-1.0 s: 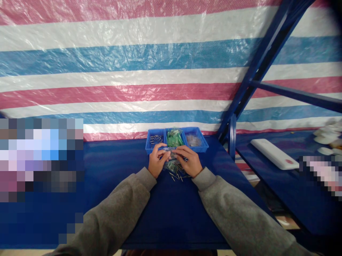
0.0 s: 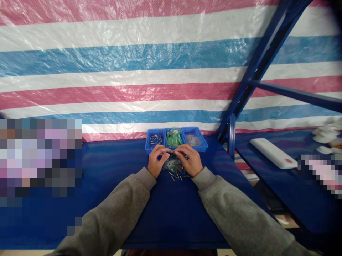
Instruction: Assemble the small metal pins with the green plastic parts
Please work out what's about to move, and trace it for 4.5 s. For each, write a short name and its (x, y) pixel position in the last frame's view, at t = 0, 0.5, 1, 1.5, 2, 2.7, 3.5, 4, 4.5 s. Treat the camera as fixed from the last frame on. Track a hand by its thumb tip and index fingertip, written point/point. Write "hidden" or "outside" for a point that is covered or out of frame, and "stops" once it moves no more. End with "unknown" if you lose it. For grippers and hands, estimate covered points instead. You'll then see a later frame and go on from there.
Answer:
small clear plastic bag: (171, 151) (172, 153) (173, 152) (170, 151) (172, 152) (172, 150) (172, 152) (187, 139) (193, 143)
left hand: (169, 154)/(171, 153) (169, 153)/(166, 148) (172, 155)/(172, 153) (171, 155)/(167, 145) (171, 155)/(169, 151) (170, 155)/(169, 145) (168, 152)/(168, 153) (165, 151)/(166, 149) (166, 152)/(167, 150)
right hand: (177, 153)/(175, 153) (179, 154)/(173, 152) (177, 154)/(175, 155) (177, 155)/(172, 153) (178, 154)/(176, 154) (177, 153)/(176, 149) (176, 154)/(176, 156) (191, 143)/(191, 144) (198, 139)/(197, 139)

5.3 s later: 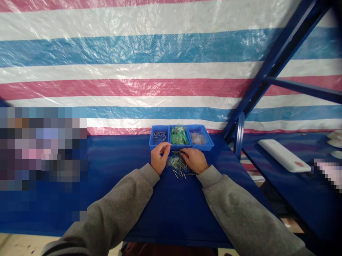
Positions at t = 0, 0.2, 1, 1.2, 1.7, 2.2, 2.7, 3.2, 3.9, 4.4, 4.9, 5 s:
left hand: (170, 148)/(172, 147) (170, 148)/(171, 147) (174, 150)/(176, 150) (173, 150)/(176, 148) (175, 151)/(175, 155) (176, 152)/(177, 152) (176, 152)/(177, 151) (174, 151)/(175, 151) (172, 150)/(176, 148) (173, 150)/(174, 146) (174, 151)/(175, 155) (174, 151)/(175, 156)

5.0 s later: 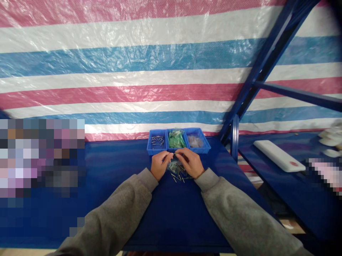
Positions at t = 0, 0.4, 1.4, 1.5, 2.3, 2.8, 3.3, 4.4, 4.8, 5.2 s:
left hand: (172, 155)/(173, 160) (173, 156)/(174, 155) (173, 156)/(177, 151) (173, 156)/(177, 151) (173, 156)/(174, 155) (174, 156)/(174, 156) (172, 155)/(174, 152) (173, 156)/(172, 166) (174, 157)/(175, 157) (172, 155)/(173, 151)

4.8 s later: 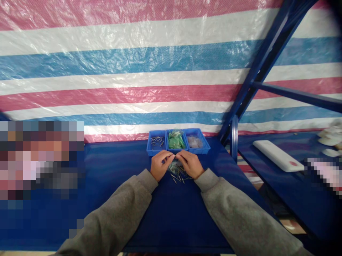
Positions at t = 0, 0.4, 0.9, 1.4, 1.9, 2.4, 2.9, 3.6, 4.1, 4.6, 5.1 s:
small metal pin: (175, 155) (177, 152) (174, 154) (189, 146) hidden hidden hidden hidden hidden hidden hidden
left hand: (174, 158)/(175, 158) (172, 156)/(173, 151) (171, 156)/(172, 154) (168, 154)/(169, 151) (168, 154)/(171, 153) (167, 153)/(169, 153) (168, 155)/(170, 156) stops
right hand: (178, 156)/(175, 159) (181, 154)/(177, 153) (177, 158)/(175, 156) (191, 146)/(188, 150) (199, 142)/(198, 139) (177, 158)/(175, 156) (192, 140)/(190, 139) (193, 141)/(189, 139) (194, 144)/(190, 145) (195, 135)/(193, 136) (193, 140)/(190, 141)

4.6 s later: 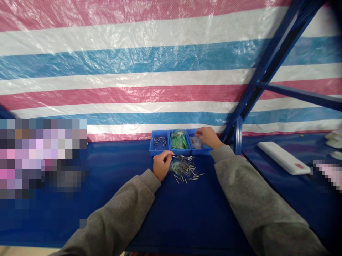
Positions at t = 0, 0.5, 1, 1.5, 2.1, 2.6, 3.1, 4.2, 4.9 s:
small metal pin: hidden hidden hidden hidden hidden hidden hidden (182, 166) (178, 157)
right hand: (197, 136)/(196, 136) (196, 141)/(193, 141) (192, 138)/(194, 139) (195, 144)/(192, 145) (194, 145)/(191, 144) (193, 140)/(192, 139) (175, 136)/(173, 135) (185, 167)/(186, 167) (182, 157)/(180, 157)

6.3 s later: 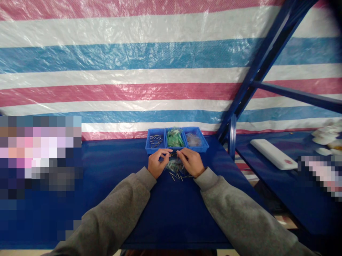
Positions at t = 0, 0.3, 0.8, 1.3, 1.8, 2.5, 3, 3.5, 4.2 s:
left hand: (169, 156)/(170, 156) (171, 156)/(171, 155) (170, 154)/(170, 151) (170, 154)/(170, 159) (171, 155)/(173, 154) (171, 155)/(173, 154) (172, 156)/(174, 154) (170, 155)/(175, 149) (172, 155)/(173, 151)
right hand: (179, 153)/(179, 159) (179, 153)/(179, 158) (175, 159)/(173, 159) (176, 158)/(174, 158) stops

